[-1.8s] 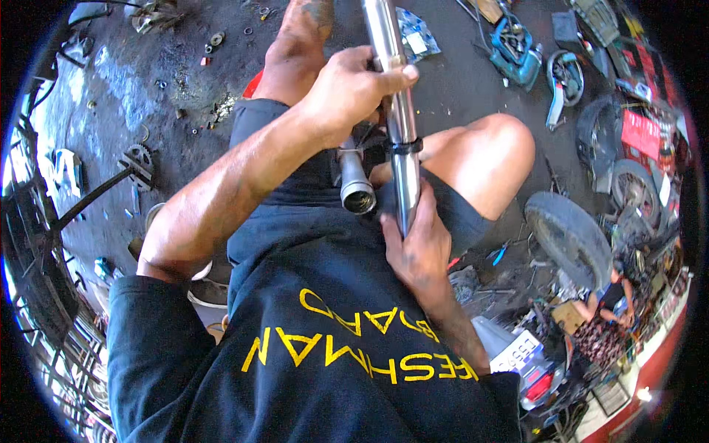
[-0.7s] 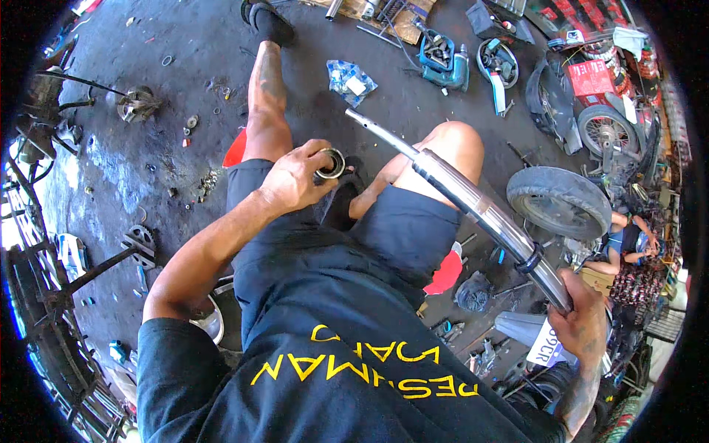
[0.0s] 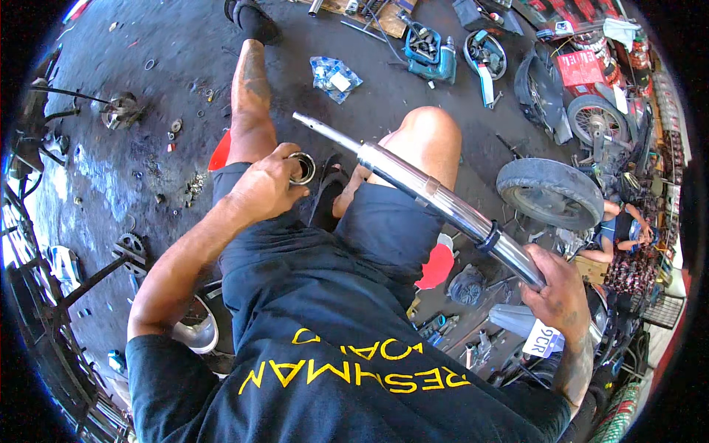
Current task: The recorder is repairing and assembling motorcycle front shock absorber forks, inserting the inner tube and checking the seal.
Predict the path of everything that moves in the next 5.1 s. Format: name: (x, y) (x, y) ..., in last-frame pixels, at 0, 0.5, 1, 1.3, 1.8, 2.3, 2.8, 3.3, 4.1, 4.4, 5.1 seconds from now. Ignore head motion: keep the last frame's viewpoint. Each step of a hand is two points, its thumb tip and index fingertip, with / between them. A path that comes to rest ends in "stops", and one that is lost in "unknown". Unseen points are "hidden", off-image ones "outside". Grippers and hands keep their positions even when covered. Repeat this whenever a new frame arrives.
chrome inner fork tube: (460, 215) (450, 215) (446, 222) (437, 211) (430, 197) (393, 180) (338, 177) (318, 182) (320, 181) (331, 187) (293, 182)
grey outer fork leg: (299, 169) (300, 187) stops
metal bushing ring: hidden hidden (294, 198) (289, 200) (264, 177) (268, 177) hidden hidden (293, 114) (247, 113) (218, 92)
left hand: (297, 186)/(296, 177) (278, 200)/(279, 191) (290, 197)/(292, 193) (286, 197)/(286, 193) (250, 162)/(258, 162) (246, 160)/(274, 152) (314, 134)/(326, 136) (286, 102)/(291, 104) (221, 82)/(291, 79) (203, 90)/(248, 74) (205, 78)/(213, 64)
right hand: (528, 288)/(529, 251) (521, 284)/(518, 250) (517, 291)/(516, 255) (513, 282)/(511, 245) (492, 280)/(492, 243) (425, 279)/(426, 244) (374, 267)/(378, 231) (361, 284)/(363, 251) (362, 281)/(359, 243) (367, 284)/(366, 254) (351, 278)/(345, 238)

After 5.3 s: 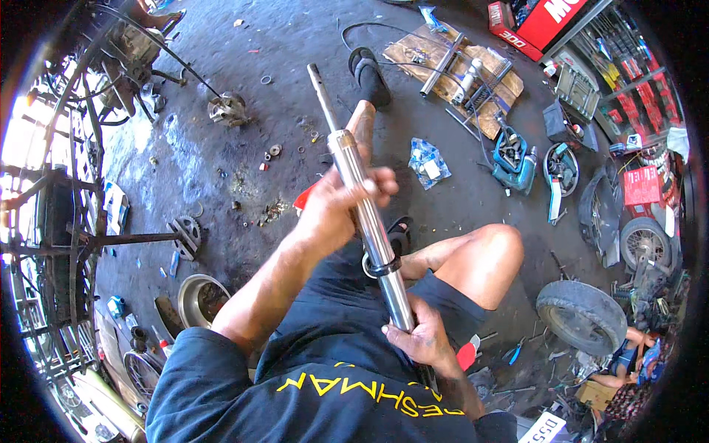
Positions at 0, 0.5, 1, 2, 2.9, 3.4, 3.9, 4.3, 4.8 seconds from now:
chrome inner fork tube: (377, 244) (403, 245) (394, 212) (414, 218) (423, 219) (420, 221) (420, 218) (410, 216) (412, 218)
metal bushing ring: (341, 140) (384, 147) (375, 139) (400, 139) (412, 150) (412, 160) (412, 156) (396, 156) (404, 159)
left hand: (369, 184)/(367, 154) (395, 186)/(397, 170) (366, 142)/(369, 139) (405, 139)/(403, 125) (422, 186)/(403, 159) (433, 200)/(395, 160) (426, 184)/(401, 158) (393, 165)/(386, 156) (395, 169)/(392, 163)
right hand: (387, 331)/(395, 298) (453, 284)/(457, 236) (387, 140)/(369, 132) (396, 142)/(399, 115) (422, 167)/(426, 152) (420, 173)/(423, 157) (422, 166)/(422, 154) (411, 164)/(409, 152) (406, 169)/(405, 139)

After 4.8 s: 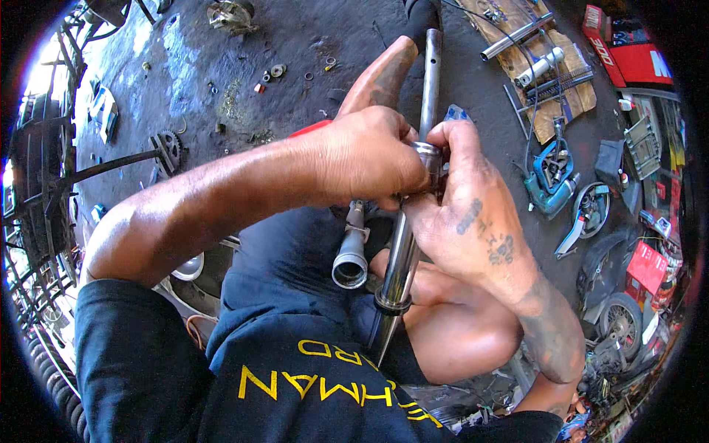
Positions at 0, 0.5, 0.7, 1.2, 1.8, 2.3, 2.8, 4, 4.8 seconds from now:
chrome inner fork tube: (402, 260) (393, 265) (395, 264) (458, 343) (460, 387) (452, 394) (439, 377) (434, 363) (434, 377)
grey outer fork leg: (351, 257) (351, 257) (351, 257) (356, 268) (383, 237) (383, 258) (384, 269) stops
metal bushing ring: (427, 166) (403, 194) (428, 228) (468, 289) (447, 341) (428, 341) (403, 334) (388, 321) (388, 334)
left hand: (407, 179)/(409, 159) (420, 207)/(416, 199) (427, 181)/(424, 189) (345, 279)/(374, 242) (380, 250)/(396, 215) (376, 266)/(400, 240) (375, 277)/(404, 251) (374, 280)/(404, 251) (368, 276)/(399, 250)
right hand: (422, 187)/(441, 138) (448, 301)/(472, 229) (374, 339)/(413, 299) (421, 412)/(449, 386) outside/(482, 435) outside/(486, 434) (479, 441)/(488, 412) (477, 424)/(486, 392) (469, 435)/(479, 402)

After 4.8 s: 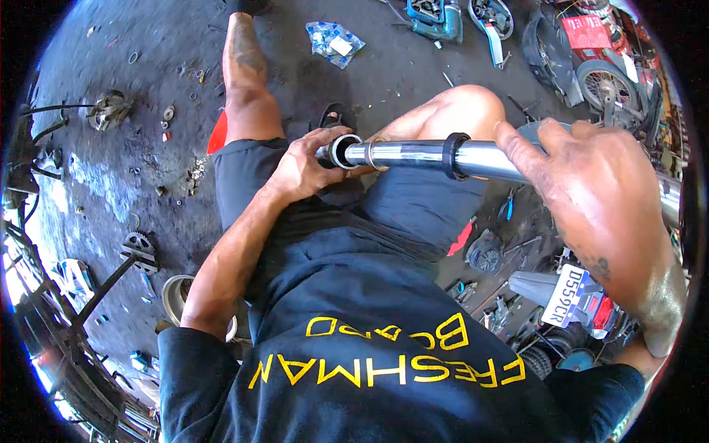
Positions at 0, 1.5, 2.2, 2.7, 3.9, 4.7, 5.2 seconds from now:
chrome inner fork tube: (454, 156) (454, 159) (432, 147) (423, 145) (399, 114) (413, 27) (431, 24)
grey outer fork leg: (341, 152) (350, 153) (347, 153) (340, 151) (349, 130) (326, 116) (326, 116)
metal bushing ring: (370, 154) (373, 158) (347, 152) (338, 147) hidden hidden hidden
left hand: (343, 173)/(347, 131) (353, 174)/(354, 133) (352, 175)/(353, 133) (354, 171)/(353, 131) (363, 144)/(354, 114) (344, 135)/(332, 100) (342, 136)/(333, 99)
right hand: (554, 178)/(519, 136) (565, 167)/(525, 129) (529, 158)/(488, 118) (499, 154)/(461, 115) (468, 124)/(434, 84) (422, 17)/outside (351, 117)/(344, 85)

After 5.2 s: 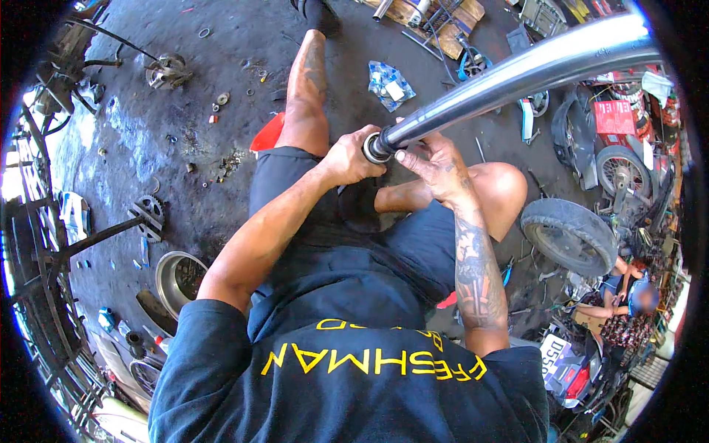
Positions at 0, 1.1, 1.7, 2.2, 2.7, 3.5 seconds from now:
chrome inner fork tube: (482, 94) (490, 91) (477, 75) (422, 53) (320, 35) (325, 102)
grey outer fork leg: (372, 150) (374, 143) (358, 156) (353, 167) (344, 163) (451, 188)
left hand: (382, 171)/(382, 137) (381, 152)/(384, 130) (362, 149)/(371, 131) (481, 102)/(459, 73) (442, 46)/outside (299, 12)/outside
right hand: (399, 156)/(399, 127) (385, 152)/(385, 132) (368, 156)/(374, 139) (350, 162)/(363, 134) (332, 161)/(349, 130) (547, 189)/(561, 172)

